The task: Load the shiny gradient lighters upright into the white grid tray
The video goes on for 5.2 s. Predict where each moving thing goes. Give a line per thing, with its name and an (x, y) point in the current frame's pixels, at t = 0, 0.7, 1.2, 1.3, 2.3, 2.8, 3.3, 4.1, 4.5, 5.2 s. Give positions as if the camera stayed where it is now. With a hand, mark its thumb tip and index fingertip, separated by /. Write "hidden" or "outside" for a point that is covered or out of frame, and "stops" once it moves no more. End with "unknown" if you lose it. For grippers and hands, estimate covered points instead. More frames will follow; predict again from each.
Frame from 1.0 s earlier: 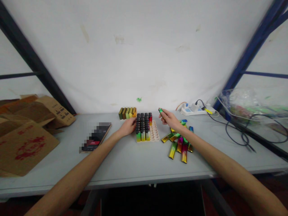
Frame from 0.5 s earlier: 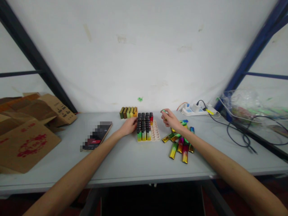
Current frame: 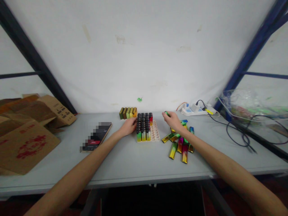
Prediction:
green-gold gradient lighter: (168, 115) (160, 119) (154, 123) (153, 123) (151, 122) stops
blue-gold gradient lighter: hidden hidden hidden hidden hidden (180, 122) (170, 114) (163, 116) (165, 117) (157, 121)
right hand: (162, 113)/(167, 119) (156, 118)/(157, 122) (155, 120)/(156, 124) (154, 122)/(154, 124) (175, 120)/(173, 119) (181, 122)/(177, 122) (168, 115)/(166, 115) (158, 114)/(162, 121) (161, 115)/(165, 121) (155, 118)/(160, 124)

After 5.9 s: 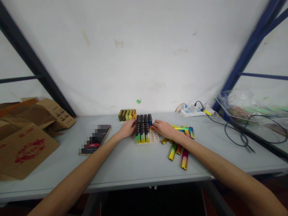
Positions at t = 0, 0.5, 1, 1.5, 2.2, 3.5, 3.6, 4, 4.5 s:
green-gold gradient lighter: (166, 140) (166, 138) (163, 117) (162, 116) (163, 119) (152, 127) stops
right hand: (151, 127)/(154, 129) (167, 141)/(166, 136) (161, 118)/(161, 118) (159, 116)/(161, 121) (160, 119)/(165, 124) (150, 131)/(153, 130) (151, 130)/(152, 130) (150, 131)/(154, 131) (170, 127)/(171, 123)

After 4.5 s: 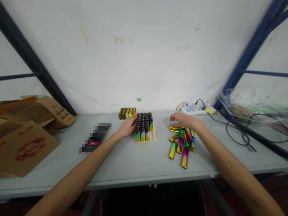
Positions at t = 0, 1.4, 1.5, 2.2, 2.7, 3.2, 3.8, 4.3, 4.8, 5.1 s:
green-gold gradient lighter: hidden hidden hidden (164, 117) (165, 115) (167, 115) (166, 116) (159, 122) (153, 128) (152, 128)
right hand: (171, 126)/(171, 122) (169, 110)/(167, 113) (168, 109)/(166, 112) (160, 117)/(160, 118) (161, 113)/(163, 118) (161, 112)/(167, 120) (160, 113)/(164, 119) (155, 119)/(159, 123) (153, 126)/(158, 130) (151, 129)/(157, 131)

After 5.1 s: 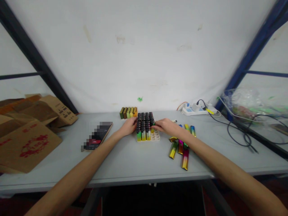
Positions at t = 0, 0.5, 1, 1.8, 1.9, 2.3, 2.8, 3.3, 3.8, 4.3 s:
red-gold gradient lighter: hidden (171, 122) (169, 114) (165, 118) (165, 119) (165, 118) (160, 125) (153, 129) stops
right hand: (152, 128)/(157, 131) (171, 120)/(171, 119) (168, 116)/(168, 114) (161, 110)/(163, 120) (161, 112)/(164, 120) (162, 113)/(165, 120) (154, 120)/(158, 123) (152, 130)/(155, 129) (161, 124)/(165, 125) (172, 129)/(174, 126)

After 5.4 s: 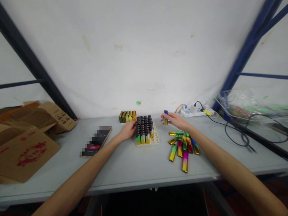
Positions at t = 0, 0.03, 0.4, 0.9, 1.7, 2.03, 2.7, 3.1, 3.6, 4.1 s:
blue-gold gradient lighter: (166, 118) (165, 118) (166, 116) (167, 117) (162, 119) (161, 119) (163, 120) (159, 125) (153, 135) (152, 135)
right hand: (162, 115)/(162, 120) (162, 115)/(162, 120) (165, 109)/(166, 120) (161, 115)/(169, 121) (158, 118)/(161, 123) (156, 118)/(160, 123) (156, 119)/(162, 124) (155, 123)/(161, 127) (152, 136)/(157, 137) (158, 130)/(166, 132)

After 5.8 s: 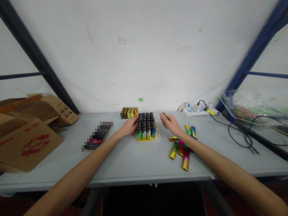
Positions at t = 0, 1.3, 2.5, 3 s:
green-gold gradient lighter: hidden (159, 129) (154, 134) (154, 134)
green-gold gradient lighter: (174, 138) (174, 138) (174, 138) (170, 128)

